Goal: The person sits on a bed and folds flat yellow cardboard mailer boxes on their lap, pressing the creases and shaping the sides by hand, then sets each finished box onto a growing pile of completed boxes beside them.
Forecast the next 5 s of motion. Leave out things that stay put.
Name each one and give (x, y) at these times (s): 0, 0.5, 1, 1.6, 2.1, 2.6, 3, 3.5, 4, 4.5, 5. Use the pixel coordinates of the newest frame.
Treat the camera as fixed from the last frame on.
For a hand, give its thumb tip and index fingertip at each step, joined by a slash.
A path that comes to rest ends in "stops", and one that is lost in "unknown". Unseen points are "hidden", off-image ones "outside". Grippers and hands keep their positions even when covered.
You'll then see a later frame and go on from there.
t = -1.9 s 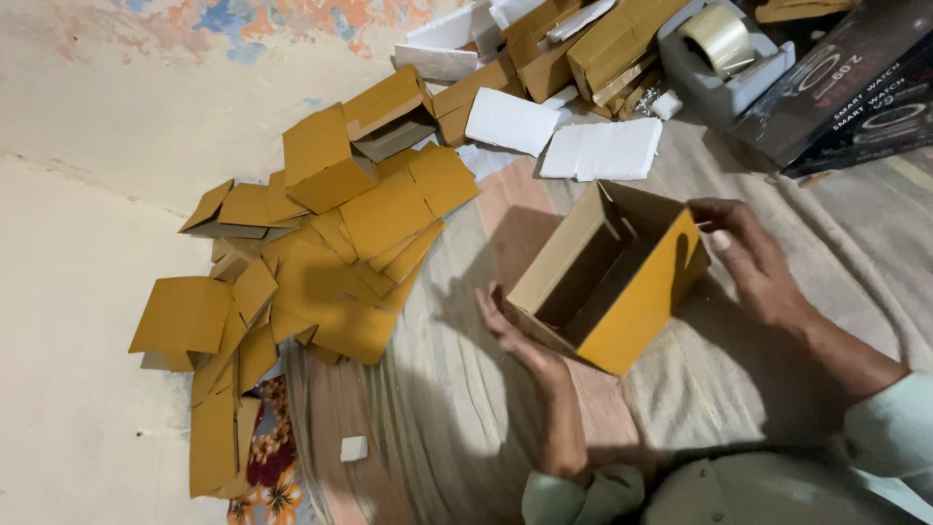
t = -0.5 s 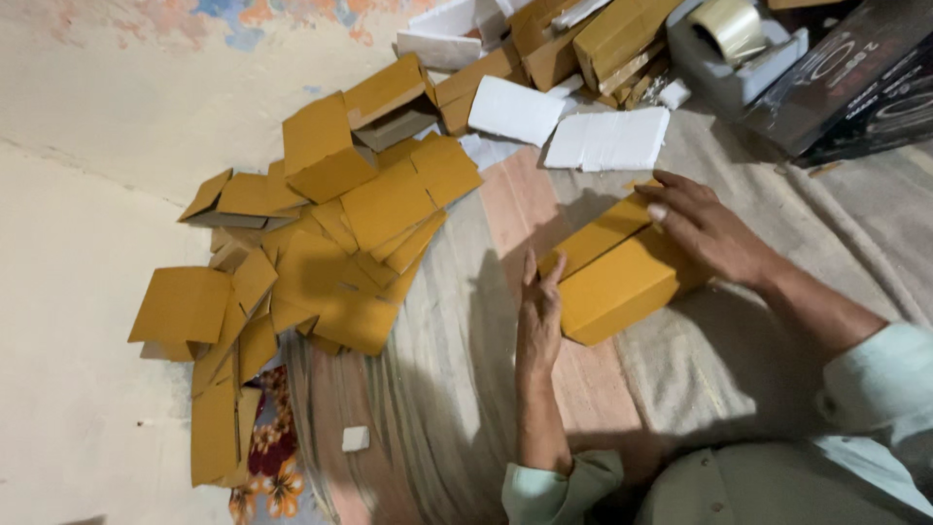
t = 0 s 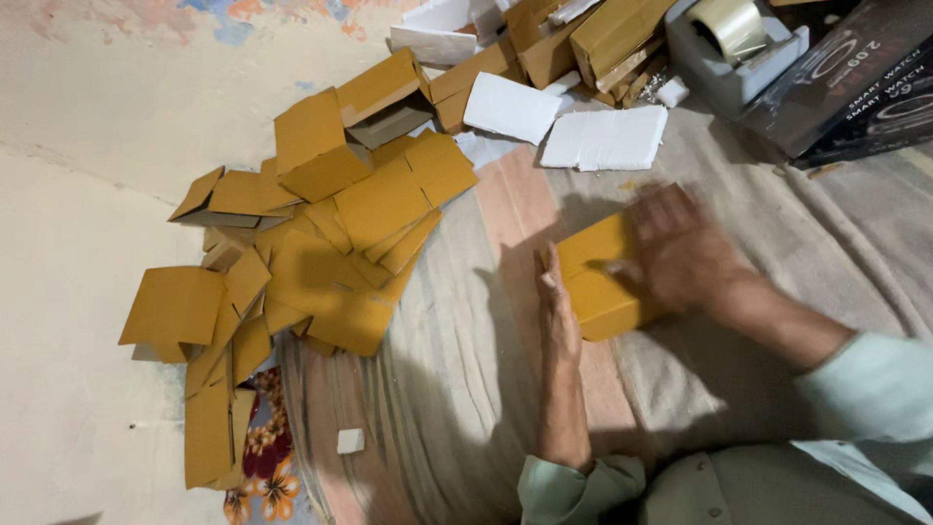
left hand: (545, 273)/(547, 237) (566, 276)/(538, 251) (589, 251)/(566, 224) (600, 254)/(580, 224) (626, 249)/(600, 215) (591, 254)/(570, 231) (604, 260)/(579, 234) (602, 250)/(579, 224) (594, 257)/(566, 233) (577, 267)/(548, 244) (579, 267)/(548, 240)
right hand: (607, 265)/(635, 203) (616, 242)/(627, 185) (619, 242)/(629, 191) (628, 247)/(630, 200) (625, 257)/(627, 209) (600, 264)/(606, 219) (609, 255)/(613, 203) (607, 254)/(614, 208) (610, 249)/(612, 195) (630, 231)/(632, 187) (646, 223)/(651, 171)

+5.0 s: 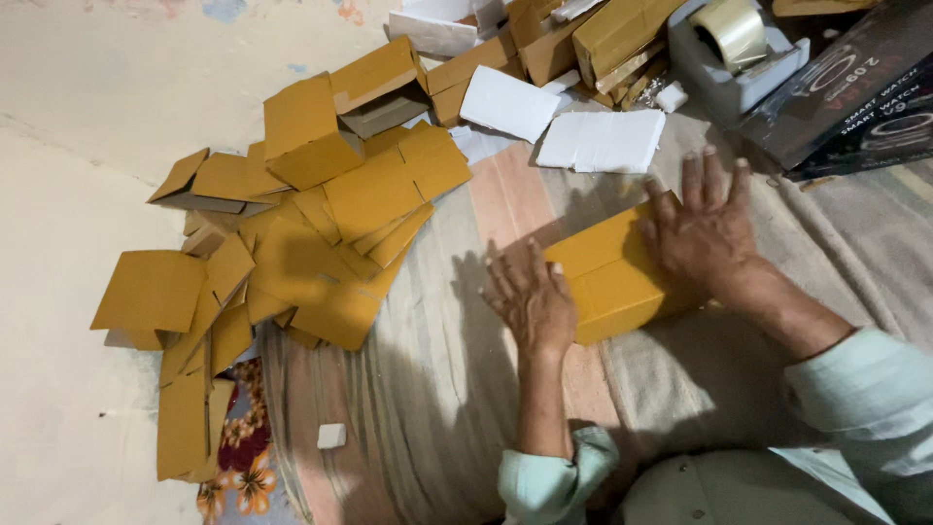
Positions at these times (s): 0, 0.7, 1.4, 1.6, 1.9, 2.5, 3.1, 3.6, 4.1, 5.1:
left hand: (561, 263)/(532, 235) (587, 252)/(579, 234) (589, 240)/(581, 233) (584, 233)/(572, 240) (587, 236)/(583, 237) (582, 237)/(572, 240) (580, 237)/(574, 243) (577, 243)/(567, 245) (574, 236)/(563, 242) (619, 317)/(594, 266)
right hand: (629, 219)/(636, 166) (623, 252)/(616, 220) (594, 244)/(601, 226) (620, 226)/(637, 215) (608, 237)/(625, 228) (623, 238)/(633, 216) (612, 244)/(619, 232) (605, 239)/(630, 224) (602, 265)/(618, 191) (636, 321)/(614, 245)

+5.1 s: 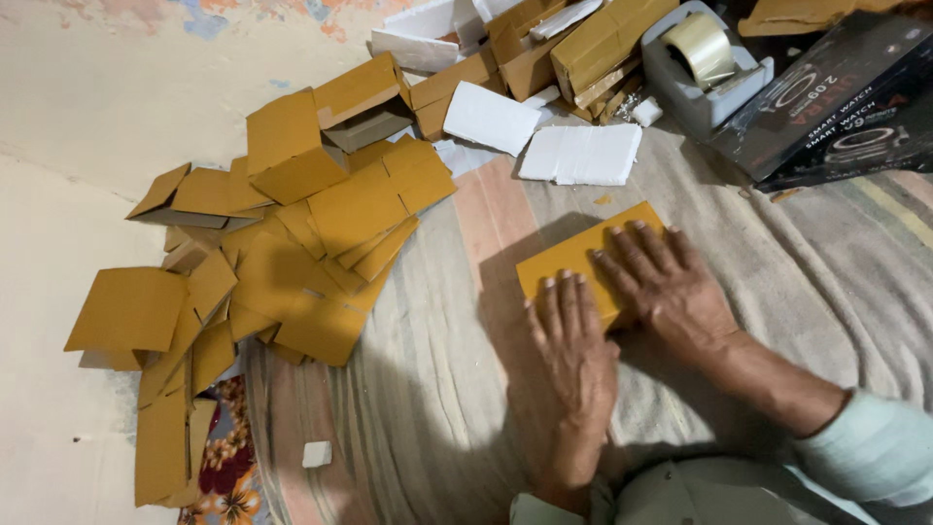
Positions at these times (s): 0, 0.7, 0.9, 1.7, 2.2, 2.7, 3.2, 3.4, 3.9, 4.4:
left hand: (604, 327)/(577, 278) (589, 345)/(529, 285) (602, 335)/(533, 276) (560, 258)/(545, 240) (554, 245)/(545, 245) (562, 245)/(557, 238) (566, 242)/(560, 229) (549, 236)/(537, 246) (546, 234)/(541, 240) (555, 235)/(550, 239)
right hand: (620, 330)/(597, 256) (662, 298)/(621, 235) (646, 292)/(618, 232) (567, 261)/(559, 236) (591, 251)/(584, 208) (563, 241)/(566, 226) (557, 248)/(569, 229) (587, 215)/(614, 208) (592, 219)/(600, 213) (581, 242)/(581, 228)

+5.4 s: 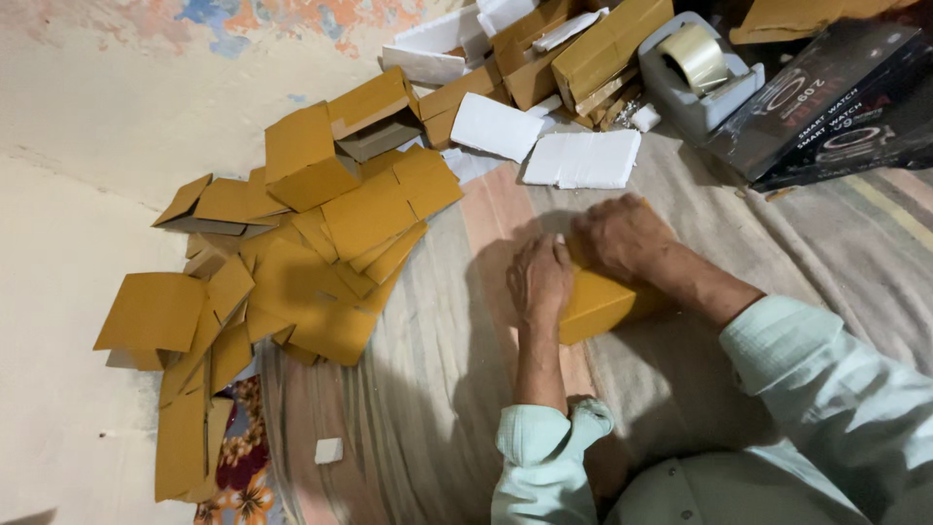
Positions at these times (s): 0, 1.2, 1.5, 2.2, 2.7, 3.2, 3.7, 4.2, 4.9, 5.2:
left hand: (557, 237)/(552, 238) (590, 333)/(535, 265) (609, 323)/(565, 249) (570, 275)/(546, 255) (564, 233)/(550, 239) (572, 233)/(555, 235) (564, 236)/(542, 224) (570, 236)/(564, 229) (568, 237)/(557, 231) (558, 241)/(546, 234)
right hand: (584, 247)/(587, 225) (659, 286)/(626, 206) (581, 326)/(580, 230) (616, 261)/(621, 202) (565, 230)/(582, 206) (575, 233)/(596, 197) (567, 238)/(580, 199) (563, 236)/(570, 221) (580, 234)/(585, 220) (603, 223)/(610, 217)

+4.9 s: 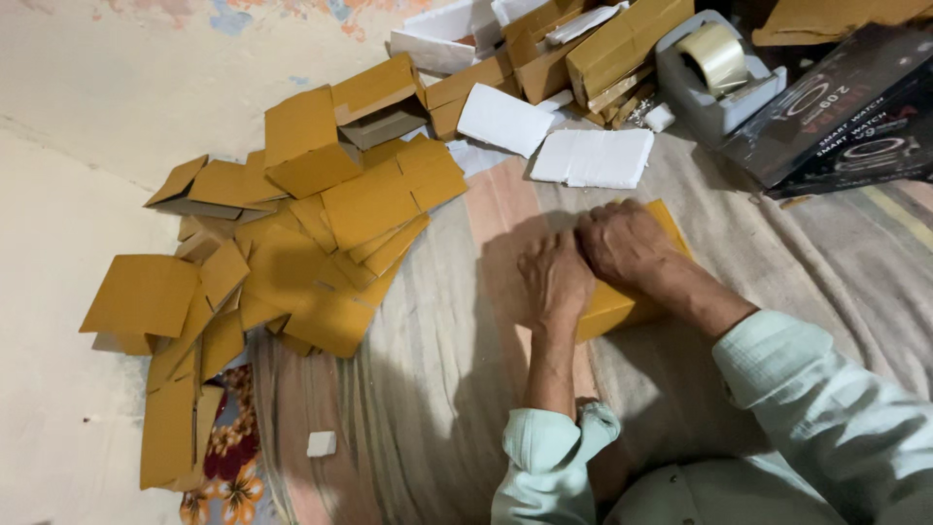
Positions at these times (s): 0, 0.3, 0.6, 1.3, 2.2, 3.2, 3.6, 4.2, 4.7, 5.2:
left hand: (572, 238)/(560, 231) (561, 242)/(549, 234) (567, 241)/(558, 238) (581, 253)/(563, 224) (580, 267)/(561, 240) (561, 257)/(546, 229) (565, 258)/(549, 232) (557, 256)/(540, 235) (564, 243)/(542, 236) (572, 250)/(541, 246)
right hand: (585, 236)/(590, 222) (608, 226)/(616, 220) (604, 223)/(614, 218) (595, 244)/(599, 198) (613, 251)/(606, 216) (619, 219)/(617, 190) (609, 229)/(615, 198) (627, 222)/(631, 188) (602, 231)/(634, 204) (619, 232)/(638, 208)

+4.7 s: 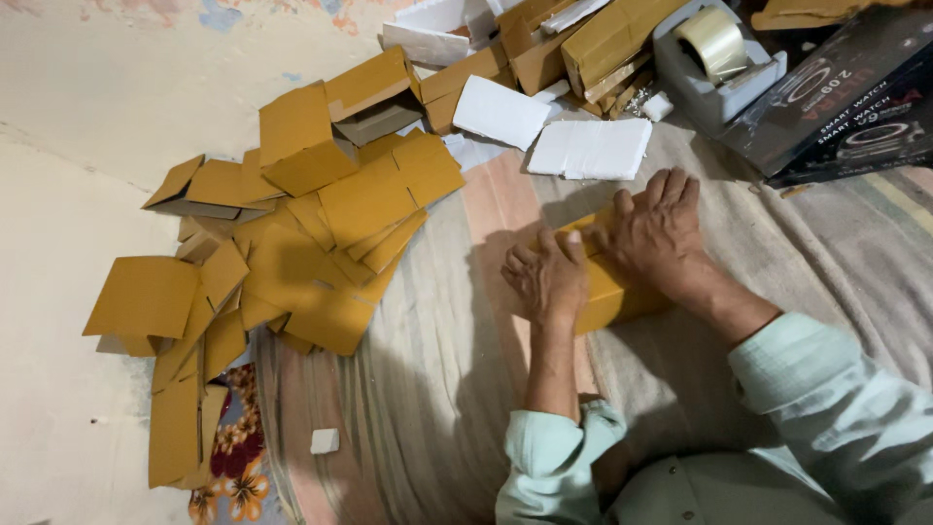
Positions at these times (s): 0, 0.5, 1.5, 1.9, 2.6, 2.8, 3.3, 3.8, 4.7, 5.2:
yellow cardboard mailer box: (608, 265) (607, 268) (578, 230) (589, 263) (618, 282) (624, 287) (630, 287) (623, 293) (625, 291) (624, 299)
left hand: (562, 237)/(540, 230) (571, 245)/(539, 241) (566, 281)/(521, 242) (576, 301)/(530, 269) (592, 285)/(544, 263) (577, 281)/(558, 267) (545, 288)/(541, 259) (588, 281)/(568, 255) (612, 272)/(605, 246) (618, 263)/(603, 255)
right hand: (600, 225)/(633, 196) (619, 226)/(638, 201) (648, 254)/(641, 169) (642, 264)/(652, 239) (673, 226)/(675, 216) (672, 230)/(674, 218) (540, 313)/(535, 267) (622, 258)/(645, 214) (608, 294)/(609, 236) (625, 274)/(641, 248)

